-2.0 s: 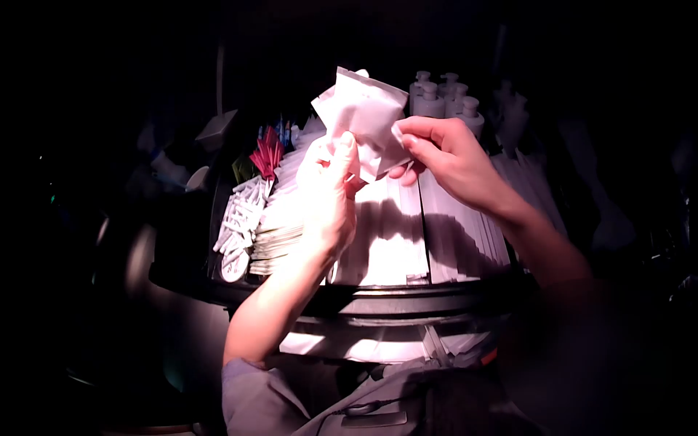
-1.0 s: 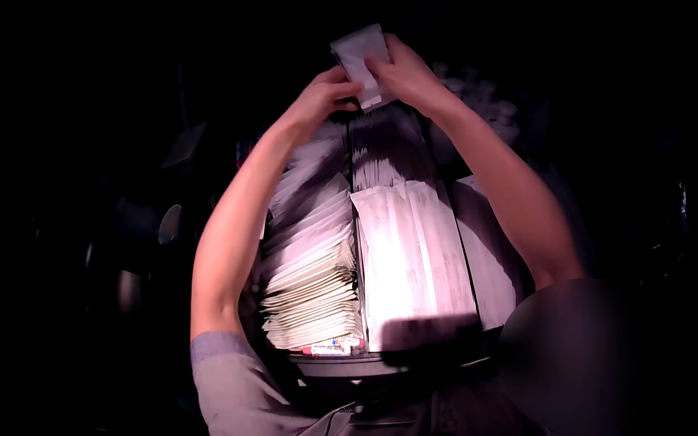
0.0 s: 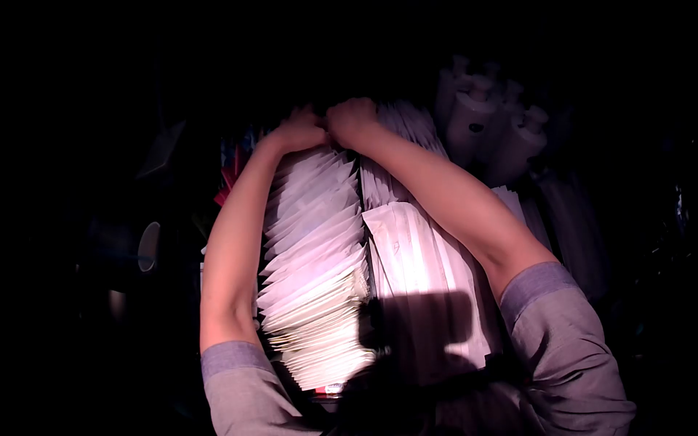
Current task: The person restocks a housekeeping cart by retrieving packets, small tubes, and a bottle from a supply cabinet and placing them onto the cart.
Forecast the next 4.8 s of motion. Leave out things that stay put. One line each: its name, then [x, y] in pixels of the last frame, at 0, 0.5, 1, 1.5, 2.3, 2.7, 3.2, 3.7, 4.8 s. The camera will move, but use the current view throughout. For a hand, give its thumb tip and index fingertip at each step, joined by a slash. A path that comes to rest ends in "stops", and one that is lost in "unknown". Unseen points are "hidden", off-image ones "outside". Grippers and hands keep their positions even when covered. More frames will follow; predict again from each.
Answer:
clear plastic bin with orange latches: [511, 383] [511, 383] [511, 383] [532, 385] [596, 412] [618, 390] [669, 320] hidden [690, 228]
left hand: [329, 141]/[325, 133] [286, 41]/[299, 38] outside [494, 401]/[501, 375] [594, 406]/[604, 397] [622, 379]/[626, 368] [669, 310]/[673, 301] unknown
right hand: [336, 128]/[338, 123] [364, 102]/[377, 90] [549, 353]/[555, 335] [547, 396]/[550, 391] [586, 406]/[595, 400] [609, 383]/[612, 380] [659, 330]/[658, 325] unknown

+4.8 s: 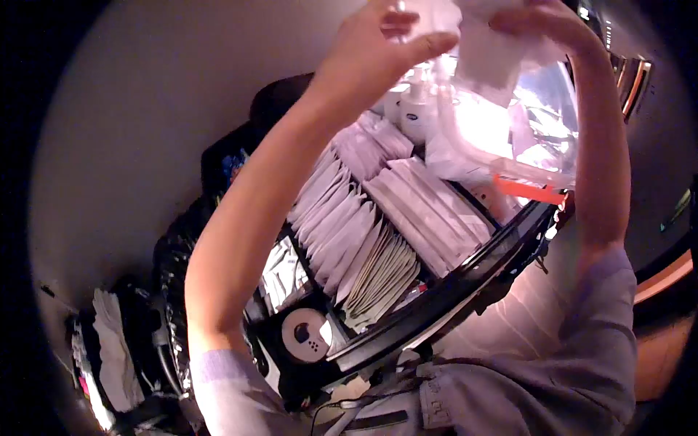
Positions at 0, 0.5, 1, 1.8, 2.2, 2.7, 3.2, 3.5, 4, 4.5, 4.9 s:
bunch of white packets: [485, 49] outside [537, 30] [503, 6] [379, 29] [298, 68] [280, 92] [319, 112] [311, 95] [302, 122] [297, 139]
left hand: [461, 32]/[402, 0] [519, 23]/outside outside outside unknown
right hand: [492, 23]/outside outside [508, 14]/[497, 9] outside unknown

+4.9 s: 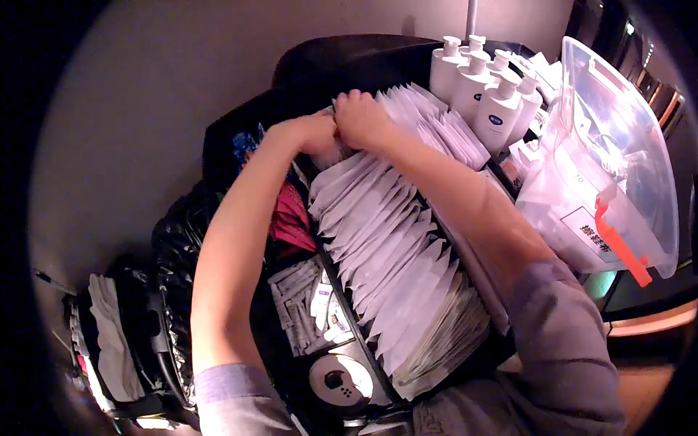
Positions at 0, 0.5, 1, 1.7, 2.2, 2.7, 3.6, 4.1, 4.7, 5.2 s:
clear plastic bin with orange latches: [598, 166] [598, 166] [598, 166] [591, 185] [612, 158] [616, 180] [608, 155] stops
bunch of white packets: [338, 120] [334, 137] stops
bunch of white packets: hidden hidden hidden [575, 210] [594, 210] [677, 125] [257, 98] [325, 118] [510, 261] [564, 337]
left hand: [327, 144]/[336, 135] [293, 113]/[296, 111] [597, 240]/[626, 191] [591, 309]/[587, 313] [614, 275]/[618, 278] [626, 216]/[642, 209] [267, 111]/[269, 100] [321, 109]/[302, 73] [473, 397]/[468, 371] [490, 364]/[479, 364]
right hand: [341, 124]/[343, 103] [320, 138]/[339, 109] [635, 154]/[618, 130] [606, 205]/[592, 169] [593, 244]/[584, 210] [676, 124]/[658, 110] [373, 146]/[354, 105] outside/[391, 3] [467, 270]/[448, 210] [609, 324]/[555, 224]

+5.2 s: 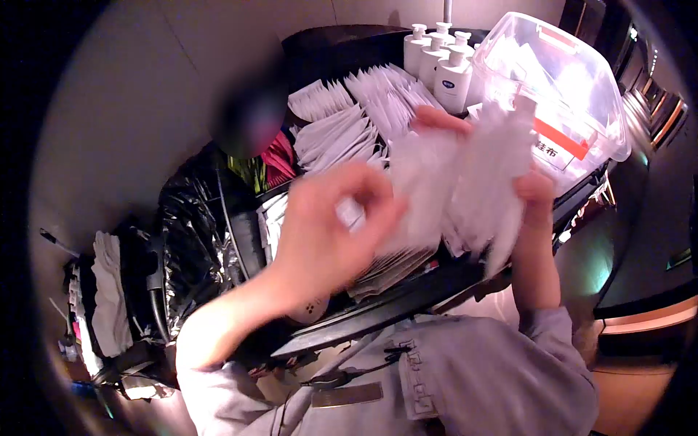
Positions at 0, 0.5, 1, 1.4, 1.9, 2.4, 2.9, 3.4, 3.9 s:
bunch of white packets: [464, 185] [331, 74] [323, 119] [321, 119] [328, 121] stops
left hand: [398, 211]/[389, 211] [348, 124]/[325, 121] [356, 137]/[337, 132] [358, 141]/[339, 136] [362, 140]/[344, 135] [332, 132]/[329, 134] [304, 93]/[302, 90] [343, 64]/[339, 57] [385, 291]/[403, 231]
right hand: [504, 166]/[445, 110] [322, 81]/[306, 48] [322, 130]/[296, 120] [305, 120]/[291, 94] [349, 127]/[319, 99] [349, 122]/[318, 98] [332, 123]/[313, 103] [372, 229]/[346, 162] [397, 244]/[381, 206]

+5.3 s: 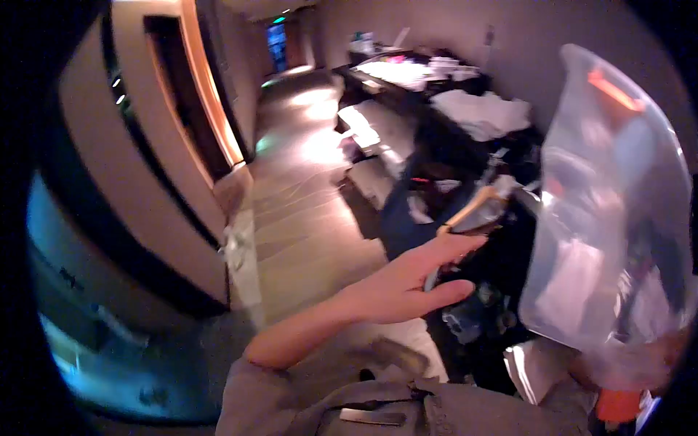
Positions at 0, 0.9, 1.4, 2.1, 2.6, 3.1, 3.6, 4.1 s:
clear plastic bin with orange latches: [611, 223] [132, 332] [117, 346] [94, 367] [69, 362] hidden hidden hidden
left hand: [469, 298]/[484, 244] [119, 347]/[120, 349] [109, 358]/[111, 360] [82, 373]/[83, 374] unknown
right hand: [618, 330]/[620, 326] [113, 285]/[116, 281] [101, 310]/[100, 308] [81, 342]/[80, 343] unknown

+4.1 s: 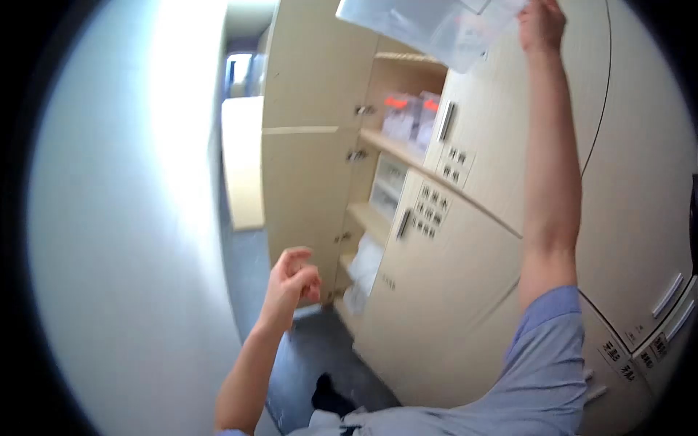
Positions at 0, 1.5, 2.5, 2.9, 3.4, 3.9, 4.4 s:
clear plastic bin with orange latches: [431, 24] hidden [394, 26] stops
short beige cabinet door: [436, 294] [414, 266] [415, 314] [415, 314] [415, 314] [412, 301] [450, 283]
tall beige cabinet door: [513, 120] [513, 120] [473, 96] [582, 240] [624, 338] [444, 167] [515, 151]
left hand: [313, 272]/[309, 254] [389, 232]/[399, 225] [416, 156]/[427, 145] [448, 182]/[464, 177] [432, 203]/[441, 206] [352, 175]/[356, 175] [309, 218]/[312, 223]
right hand: outside [442, 73]/[448, 73] [432, 118]/[444, 131] [503, 227]/[546, 237] outside [365, 212]/[408, 224] [380, 252]/[428, 256]

